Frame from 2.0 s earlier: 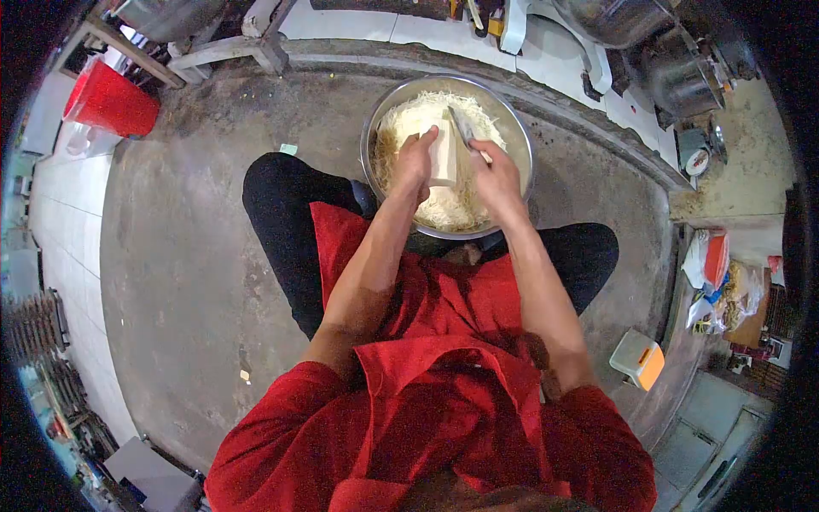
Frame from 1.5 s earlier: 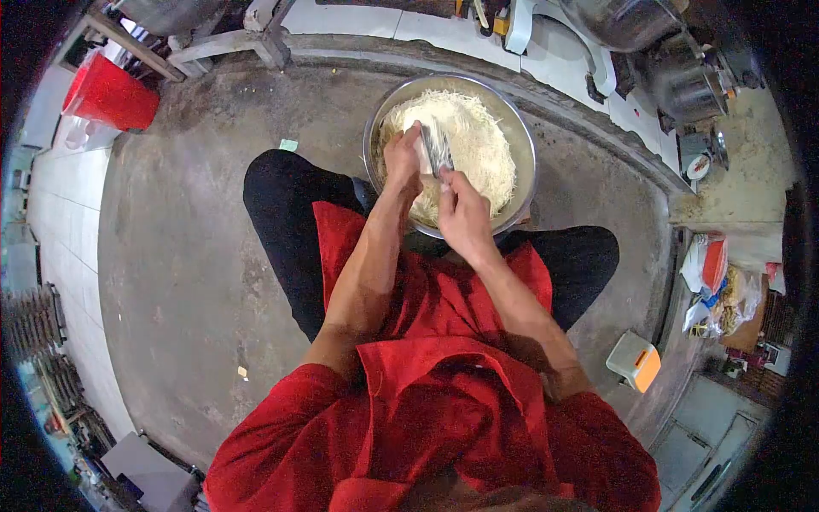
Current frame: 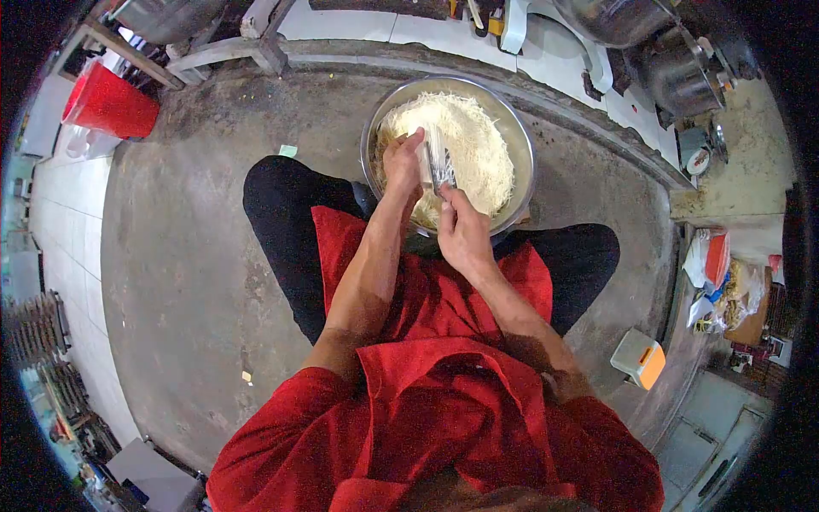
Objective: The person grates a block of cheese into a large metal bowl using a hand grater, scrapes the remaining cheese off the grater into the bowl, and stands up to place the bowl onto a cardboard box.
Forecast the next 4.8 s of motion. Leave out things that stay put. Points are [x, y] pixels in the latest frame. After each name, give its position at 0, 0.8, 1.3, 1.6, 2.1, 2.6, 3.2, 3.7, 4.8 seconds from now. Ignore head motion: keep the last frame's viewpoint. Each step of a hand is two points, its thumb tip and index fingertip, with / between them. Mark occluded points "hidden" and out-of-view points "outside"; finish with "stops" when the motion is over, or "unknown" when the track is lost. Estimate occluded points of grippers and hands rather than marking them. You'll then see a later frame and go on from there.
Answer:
pale cream block of cheese: [421, 151] [405, 139] [415, 139] [408, 138] [439, 132] [452, 155] [438, 149] [429, 145] [431, 154]
flat metal hand grater: [440, 164] [440, 123] [469, 143] [469, 120] [468, 124] [462, 102] [444, 105] [449, 160] [447, 147]
left hand: [422, 130]/[420, 134] [390, 117]/[378, 124] [413, 122]/[413, 123] [398, 119]/[402, 120] [436, 129]/[419, 114] [453, 145]/[468, 142] [420, 128]/[430, 125] [420, 127]/[415, 120] [423, 132]/[420, 123]
right hand: [448, 205]/[445, 187] [446, 149]/[446, 141] [473, 172]/[474, 163] [474, 135]/[474, 127] [478, 137]/[462, 143] [471, 123]/[462, 130] [456, 132]/[453, 122] [457, 202]/[455, 185] [453, 179]/[451, 168]

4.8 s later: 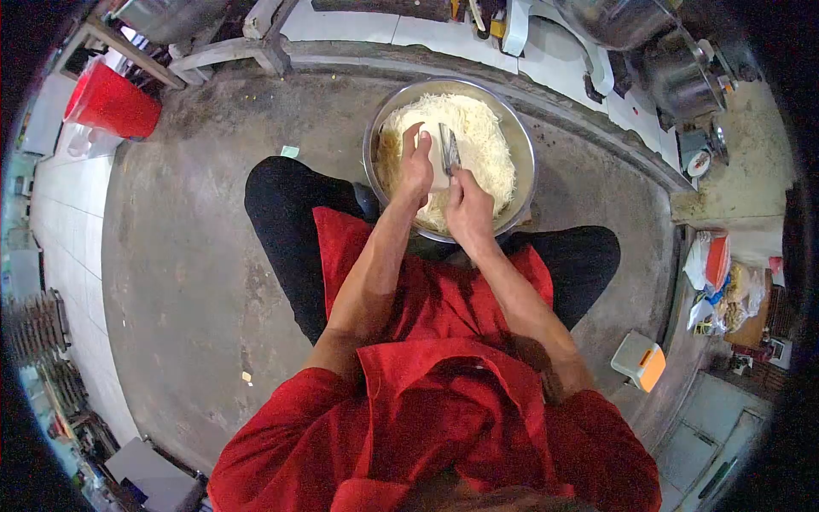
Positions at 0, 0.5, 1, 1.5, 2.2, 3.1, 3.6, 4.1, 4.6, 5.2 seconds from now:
flat metal hand grater: [449, 148] [472, 157] [438, 131] [446, 180] [446, 114] [456, 114] [446, 164] [449, 108] [450, 174] [445, 112]
left hand: [425, 133]/[422, 124] [409, 121]/[406, 117] [418, 129]/[419, 122] [413, 125]/[409, 121] [421, 128]/[413, 121] [426, 129]/[425, 129] [413, 131]/[408, 129] [421, 130]/[435, 132] [413, 129]/[410, 127] [426, 131]/[431, 128]
right hand: [454, 180]/[453, 169] [482, 184]/[480, 175] [446, 160]/[443, 151] [457, 215]/[454, 202] [457, 139]/[454, 132] [472, 132]/[469, 129] [457, 199]/[456, 186] [458, 127]/[456, 125] [457, 209]/[456, 200] [458, 130]/[457, 129]

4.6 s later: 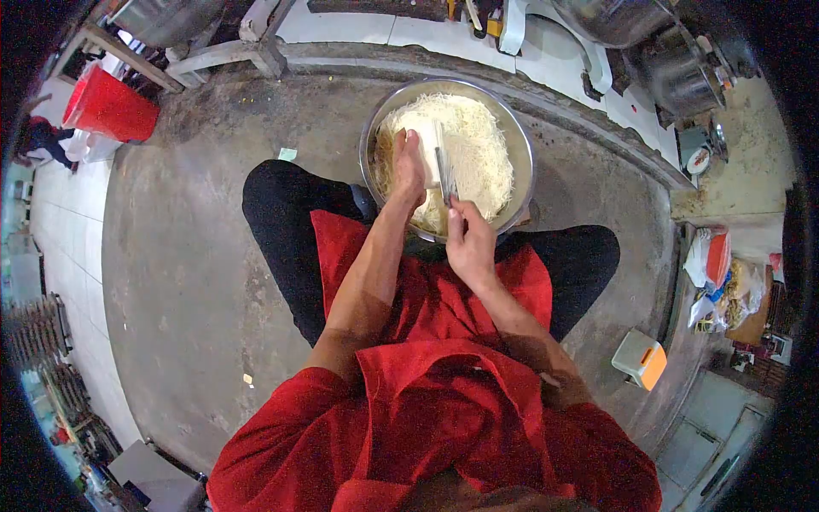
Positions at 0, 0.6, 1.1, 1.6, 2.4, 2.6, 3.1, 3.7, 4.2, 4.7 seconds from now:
flat metal hand grater: [447, 175] [441, 113] [447, 151] [444, 186] [430, 134] [433, 157] [461, 184] [436, 111] [443, 180] [440, 112]
left hand: [410, 131]/[407, 128] [422, 132]/[428, 129] [419, 134]/[422, 128] [402, 127]/[403, 127] [412, 130]/[409, 123] [411, 133]/[409, 127] [393, 124]/[384, 125] [417, 129]/[414, 128] [413, 127]/[408, 129] [429, 132]/[423, 130]
right hand: [454, 211]/[453, 202] [454, 131]/[453, 130] [454, 185]/[453, 177] [458, 222]/[456, 212] [442, 164]/[439, 155] [445, 191]/[442, 180] [473, 215]/[474, 205] [446, 135]/[444, 133] [453, 217]/[453, 206] [452, 131]/[451, 130]

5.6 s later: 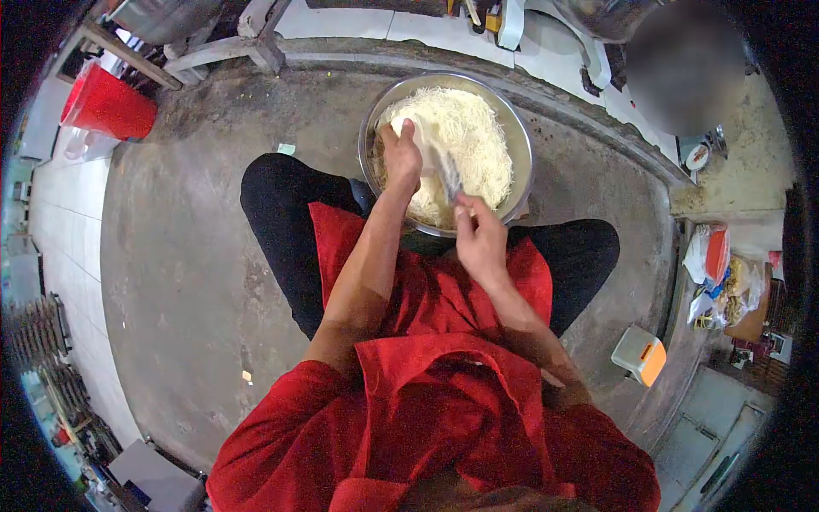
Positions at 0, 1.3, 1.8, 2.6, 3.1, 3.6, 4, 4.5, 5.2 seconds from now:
pale cream block of cheese: [416, 141] [408, 141] [402, 133] [429, 147] [439, 148] [431, 150] [422, 140] [437, 150] [419, 141]
flat metal hand grater: [449, 175] [436, 185] [434, 153] [444, 124] [462, 123] [446, 142] [449, 186] [437, 108] [440, 181]
left hand: [407, 120]/[397, 121] [394, 117]/[386, 115] [394, 112]/[394, 111] [419, 126]/[428, 129] [430, 124]/[442, 132] [423, 126]/[420, 128] [411, 119]/[405, 123] [424, 126]/[428, 126] [407, 121]/[403, 124]
right hand: [462, 208]/[463, 194] [453, 221]/[451, 208] [441, 179]/[442, 173] [452, 155]/[452, 147] [474, 149]/[475, 141] [449, 176]/[451, 168] [465, 219]/[465, 207] [445, 133]/[445, 132] [450, 223]/[450, 210]

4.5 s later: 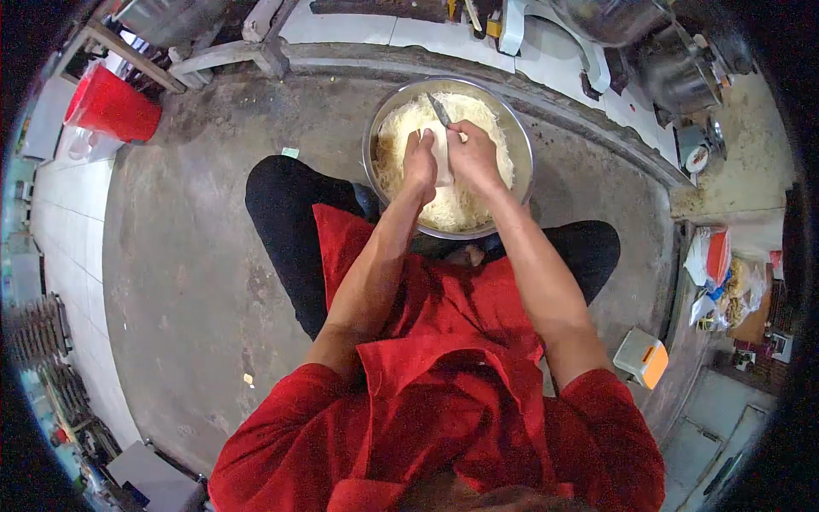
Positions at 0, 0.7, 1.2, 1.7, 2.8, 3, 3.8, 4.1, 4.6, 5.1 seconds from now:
pale cream block of cheese: [439, 154] [422, 144] [434, 149] [423, 151] [438, 148] [427, 146] [440, 151] [428, 148] [424, 141] [435, 147]
flat metal hand grater: [439, 111] [442, 183] [461, 130] [429, 136] [442, 101] [434, 120] [442, 107] [435, 124] [442, 177] [450, 113]
left hand: [427, 130]/[430, 130] [409, 125]/[406, 127] [421, 130]/[425, 129] [411, 128]/[409, 126] [426, 127]/[438, 128] [413, 122]/[429, 124] [430, 131]/[428, 128] [420, 126]/[419, 126] [412, 127]/[413, 127] [421, 128]/[422, 124]
right hand: [447, 136]/[447, 136] [452, 224]/[452, 212] [476, 155]/[472, 147] [440, 167]/[436, 161] [454, 121]/[454, 118] [445, 146]/[443, 142] [457, 124]/[455, 123] [446, 151]/[442, 145] [454, 212]/[451, 199] [465, 136]/[465, 130]

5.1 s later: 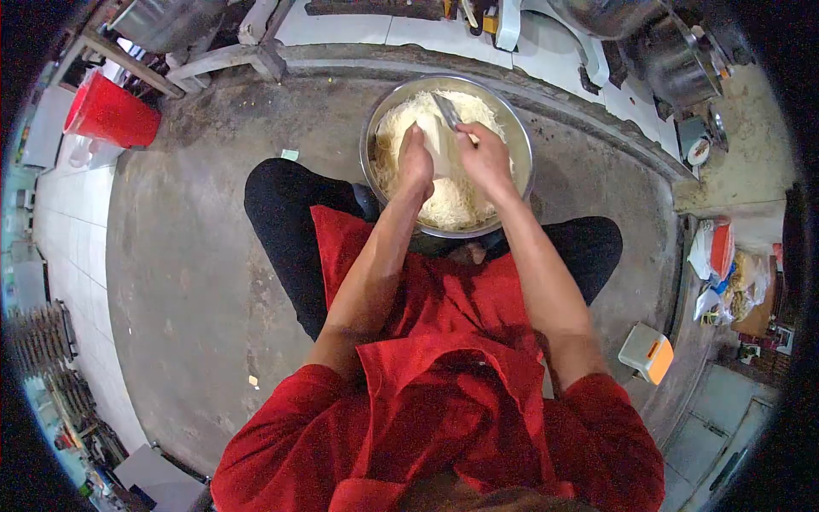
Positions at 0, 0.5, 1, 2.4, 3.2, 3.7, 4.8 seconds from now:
pale cream block of cheese: [433, 146] [414, 146] [422, 145] [433, 145] [431, 149] [435, 148] [416, 137]
flat metal hand grater: [447, 111] [422, 140] [463, 158] [466, 131] [446, 163] [459, 128] [435, 193]
right hand: [462, 134]/[461, 128] [435, 171]/[431, 163] [477, 191]/[475, 179] [478, 161]/[475, 154] [454, 200]/[453, 189] [473, 155]/[470, 149] [449, 229]/[447, 215]

